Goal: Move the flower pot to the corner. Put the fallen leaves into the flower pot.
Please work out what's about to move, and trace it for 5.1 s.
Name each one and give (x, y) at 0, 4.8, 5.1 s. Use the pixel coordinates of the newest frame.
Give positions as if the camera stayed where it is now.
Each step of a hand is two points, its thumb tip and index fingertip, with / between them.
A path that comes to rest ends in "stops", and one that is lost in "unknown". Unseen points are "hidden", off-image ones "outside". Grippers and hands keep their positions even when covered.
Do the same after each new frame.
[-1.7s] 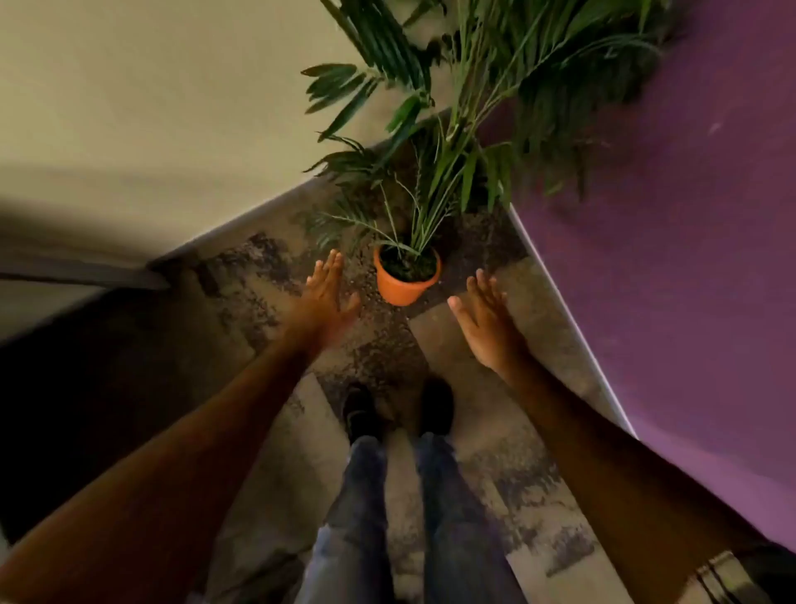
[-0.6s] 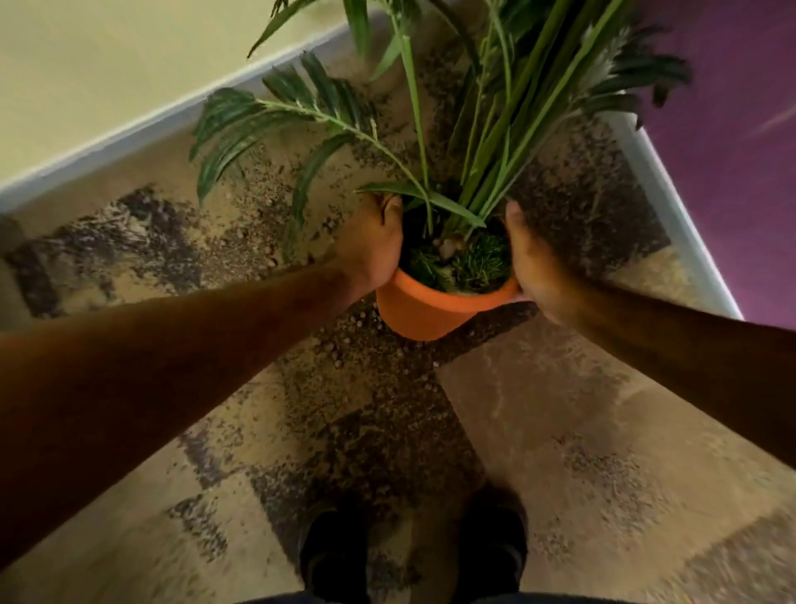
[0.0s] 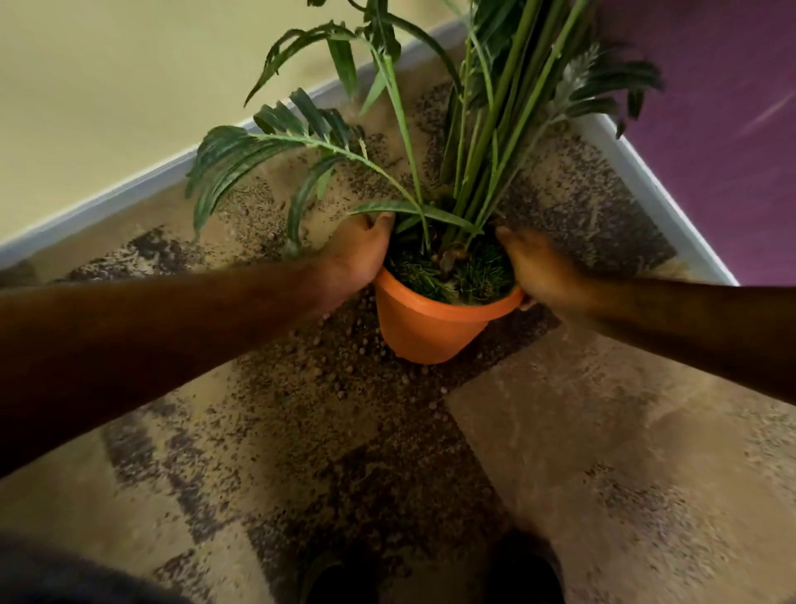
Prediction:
orange flower pot with plant: (445, 293) (478, 158) (478, 158)
narrow green leaf: hidden (420, 301) (421, 271)
left hand: (389, 205)/(398, 230) (410, 298)/(400, 300) (397, 255)/(411, 251)

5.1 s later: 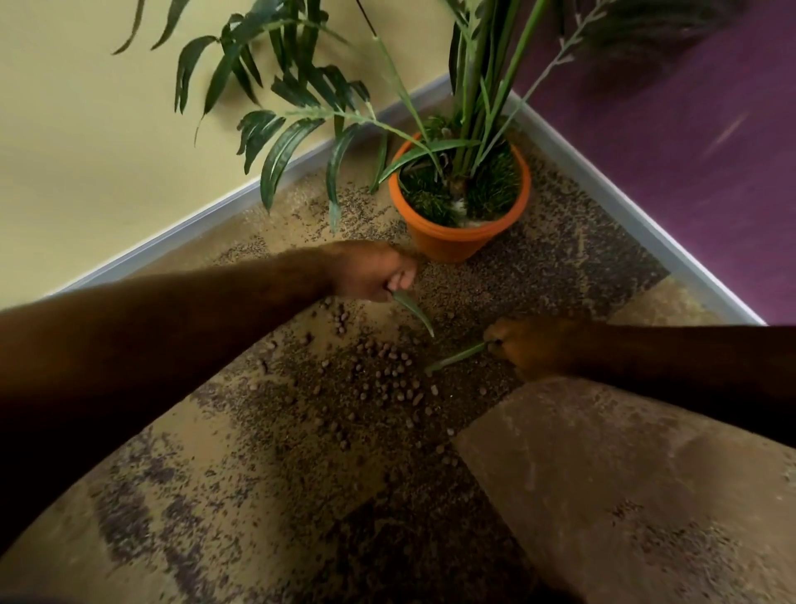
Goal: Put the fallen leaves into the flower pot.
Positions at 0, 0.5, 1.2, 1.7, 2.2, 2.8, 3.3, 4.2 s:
narrow green leaf: (414, 310) (414, 214) (394, 165) (386, 132) (408, 150) (432, 150) (433, 149) hidden
narrow green leaf: (456, 357) (460, 349) (487, 279) (585, 185) (549, 140) (506, 145) (498, 153) (514, 156)
left hand: (389, 296)/(402, 292) (387, 224)/(389, 214) (363, 174)/(356, 179) (359, 153)/(359, 154) (390, 151)/(393, 152) (411, 152)/(417, 162) (408, 152)/(412, 163) (411, 159)/(393, 147)
right hand: (507, 363)/(490, 350) (509, 367)/(496, 359) (514, 304)/(518, 296) (619, 195)/(624, 189) (576, 155)/(585, 156) (534, 148)/(531, 152) (509, 157)/(511, 160) (539, 229)/(542, 240)

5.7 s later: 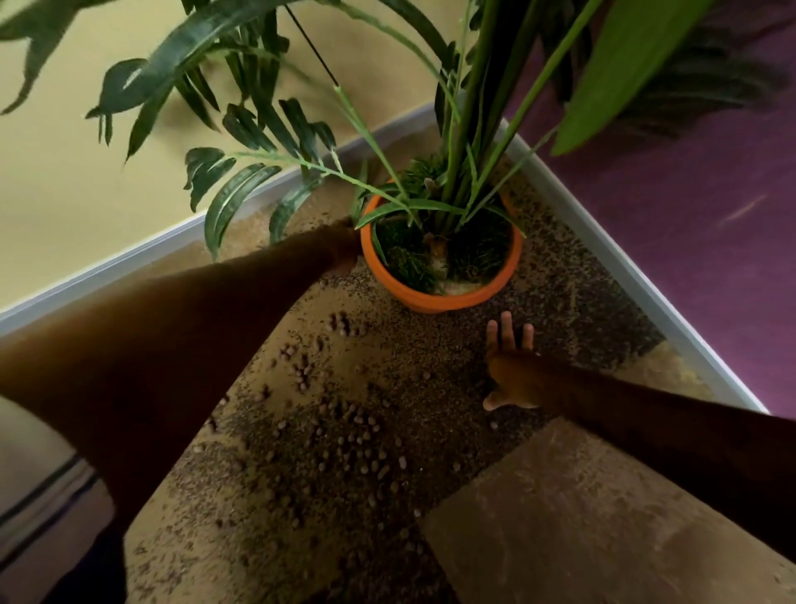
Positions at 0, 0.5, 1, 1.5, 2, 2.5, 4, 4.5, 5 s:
short green leaf: hidden hidden (344, 301) (329, 310) (334, 268) (316, 210) (399, 177) (421, 184) (421, 184)
right hand: (487, 408)/(495, 328) (492, 408)/(494, 325) (493, 407)/(498, 323) (497, 407)/(496, 326) (502, 407)/(496, 327) stops

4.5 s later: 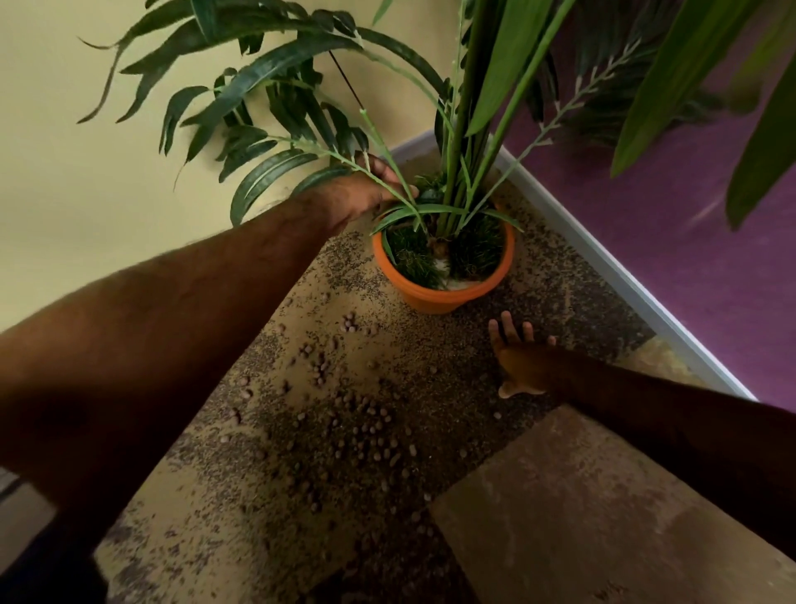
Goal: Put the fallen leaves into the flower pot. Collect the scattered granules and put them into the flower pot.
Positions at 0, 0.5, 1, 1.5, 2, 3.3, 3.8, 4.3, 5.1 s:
handful of brown granules: hidden hidden hidden hidden hidden (340, 364) (390, 380) (410, 389) (461, 291)
right hand: (506, 398)/(496, 327) (506, 396)/(495, 325) (505, 394)/(495, 324) (418, 389)/(419, 352) (385, 415)/(369, 389) (383, 397)/(380, 392) (396, 377)/(373, 363) (411, 370)/(394, 369) (468, 283)/(451, 274)

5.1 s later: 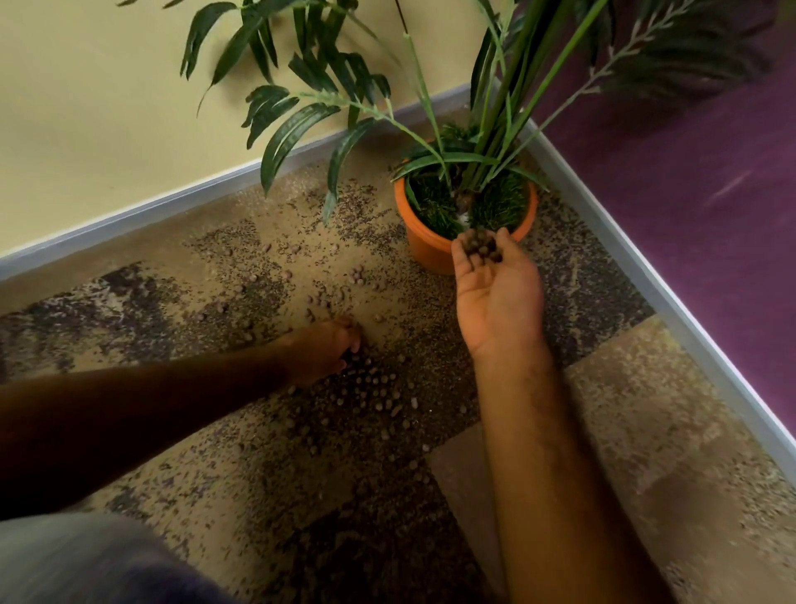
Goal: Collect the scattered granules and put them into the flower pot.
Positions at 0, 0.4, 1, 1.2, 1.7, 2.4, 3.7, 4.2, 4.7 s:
handful of brown granules: (481, 245) (476, 232) (450, 226) stops
handful of brown granules: hidden hidden hidden hidden (353, 376) (379, 365) (481, 239) stops
handful of brown granules: hidden hidden hidden hidden hidden hidden hidden (372, 380) (373, 340)
left hand: (344, 360)/(355, 347) (343, 358)/(351, 346) (340, 358)/(348, 351) (339, 362)/(346, 357) (339, 383)/(347, 376) (380, 379)/(381, 368) (361, 387)/(374, 373) (365, 388)/(371, 382) (377, 361)/(384, 352)
right hand: (496, 232)/(477, 224) (493, 215)/(468, 215) (476, 283)/(467, 275) (418, 357)/(417, 348) (378, 393)/(380, 384) (394, 360)/(378, 355) (488, 227)/(480, 220) (509, 250)/(501, 238) (418, 345)/(401, 351)

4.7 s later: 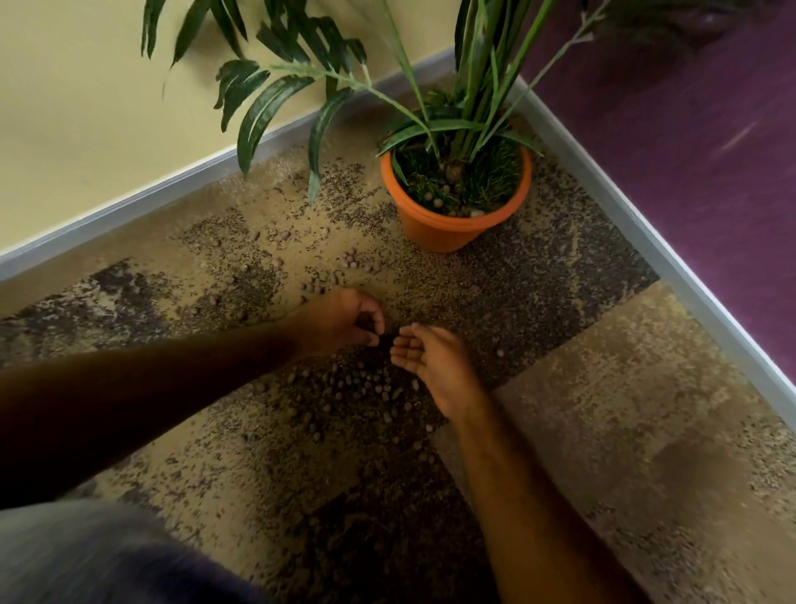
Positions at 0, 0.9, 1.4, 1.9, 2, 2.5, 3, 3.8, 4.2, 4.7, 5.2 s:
handful of brown granules: (369, 324) (478, 296) (467, 204) (445, 203) stops
handful of brown granules: hidden hidden hidden (367, 374) (361, 367) (396, 333) (465, 299) (493, 193) stops
left hand: (375, 344)/(380, 336) (370, 375)/(376, 352) (361, 386)/(375, 363) (356, 379)/(366, 372) (355, 376)/(363, 371) (397, 358)/(403, 343) (412, 359)/(404, 328) (362, 394)/(383, 367) (364, 395)/(378, 373) (350, 391)/(363, 378) (344, 378)/(349, 366)
right hand: (416, 326)/(399, 333) (488, 278)/(478, 268) (497, 178)/(473, 189) (486, 241)/(472, 235) (467, 269)/(452, 267) (405, 330)/(383, 323) (473, 279)/(450, 275) (510, 208)/(501, 196) (428, 327)/(430, 335) (386, 403)/(384, 384) (392, 399)/(390, 389)

